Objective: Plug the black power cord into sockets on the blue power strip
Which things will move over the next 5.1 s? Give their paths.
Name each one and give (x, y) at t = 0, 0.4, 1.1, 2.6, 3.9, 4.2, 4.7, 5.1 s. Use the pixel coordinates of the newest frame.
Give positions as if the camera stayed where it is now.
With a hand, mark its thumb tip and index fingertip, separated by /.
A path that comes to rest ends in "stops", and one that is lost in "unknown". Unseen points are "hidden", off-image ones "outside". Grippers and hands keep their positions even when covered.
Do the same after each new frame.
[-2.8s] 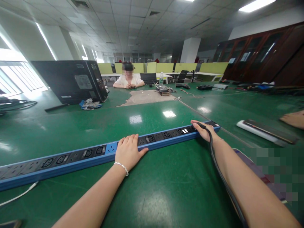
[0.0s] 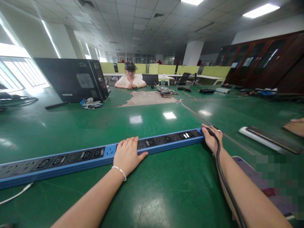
black power cord: (219, 165) (231, 164) (218, 165) (216, 167) (215, 178) (198, 175) (190, 165) (189, 172)
right hand: (203, 128)/(200, 126) (213, 125)/(207, 121) (199, 127)/(195, 127) (196, 128)/(193, 126) (192, 127)/(187, 125) (177, 130)/(174, 130) (174, 133)/(173, 131) (174, 133)/(174, 130)

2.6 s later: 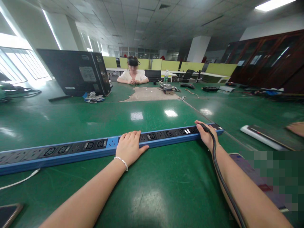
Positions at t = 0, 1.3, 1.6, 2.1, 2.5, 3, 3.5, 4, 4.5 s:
black power cord: (216, 163) (214, 173) (197, 170) (190, 161) (189, 167) (187, 173) (189, 171) (191, 173) (190, 165)
right hand: (198, 125)/(194, 123) (194, 123)/(189, 121) (179, 126)/(176, 125) (176, 129)/(175, 127) stops

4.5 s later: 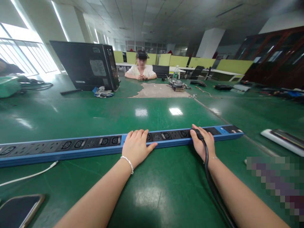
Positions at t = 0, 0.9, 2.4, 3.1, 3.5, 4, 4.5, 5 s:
black power cord: (207, 168) (201, 174) (174, 173) (171, 177) (169, 178) (169, 186) (168, 183) (167, 178)
right hand: (192, 131)/(191, 127) (178, 131)/(174, 128) (155, 130)/(156, 128) (156, 137)/(157, 129) (156, 139)/(157, 128) (158, 140)/(154, 130) (157, 141)/(156, 129) (157, 140)/(157, 130)

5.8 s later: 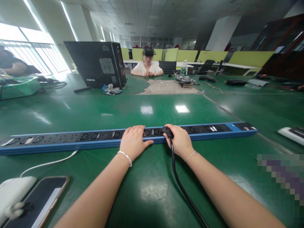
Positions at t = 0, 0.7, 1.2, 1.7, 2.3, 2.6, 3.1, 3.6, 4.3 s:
black power cord: (174, 171) (185, 169) (154, 174) (146, 180) (142, 179) (142, 179) (142, 179) (140, 176) (93, 182)
left hand: (151, 141)/(145, 127) (139, 140)/(131, 128) (137, 139)/(132, 129) (133, 136)/(132, 128) (138, 138)/(141, 128) (136, 135)/(142, 128) (137, 135)/(142, 128) (130, 131)/(133, 123) (102, 133)/(104, 125)
right hand: (165, 134)/(164, 128) (171, 127)/(172, 120) (137, 130)/(139, 126) (134, 135)/(136, 129) (142, 142)/(141, 128) (145, 142)/(144, 128) stops

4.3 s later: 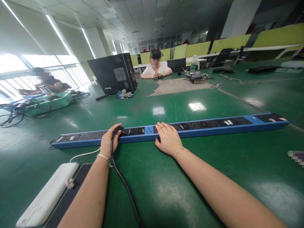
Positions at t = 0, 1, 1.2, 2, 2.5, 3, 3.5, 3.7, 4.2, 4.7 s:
black power cord: (117, 170) (118, 174) (118, 174) (114, 172) (140, 169) (144, 170) (143, 170) (145, 170) stops
left hand: (120, 131)/(121, 124) (123, 134)/(125, 127) (125, 134)/(126, 128) (114, 130)/(112, 124) (147, 127)/(147, 121) (150, 128)/(151, 123) (150, 128)/(152, 124) (151, 130)/(152, 126) (150, 133)/(151, 125) (145, 136)/(146, 126)

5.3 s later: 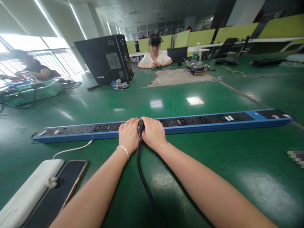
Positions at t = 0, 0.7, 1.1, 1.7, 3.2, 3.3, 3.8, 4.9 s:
black power cord: (140, 170) (147, 165) (210, 161) (201, 161) (176, 166) (176, 168) (177, 166) (232, 168)
left hand: (140, 131)/(141, 121) (145, 130)/(141, 120) (148, 132)/(141, 120) stops
right hand: (142, 126)/(140, 119) (147, 118)/(148, 112) (174, 106)/(170, 109) (172, 111)/(167, 114) (171, 122)/(169, 115) (171, 121)/(170, 114) (171, 119)/(171, 118) (214, 101)/(212, 101)

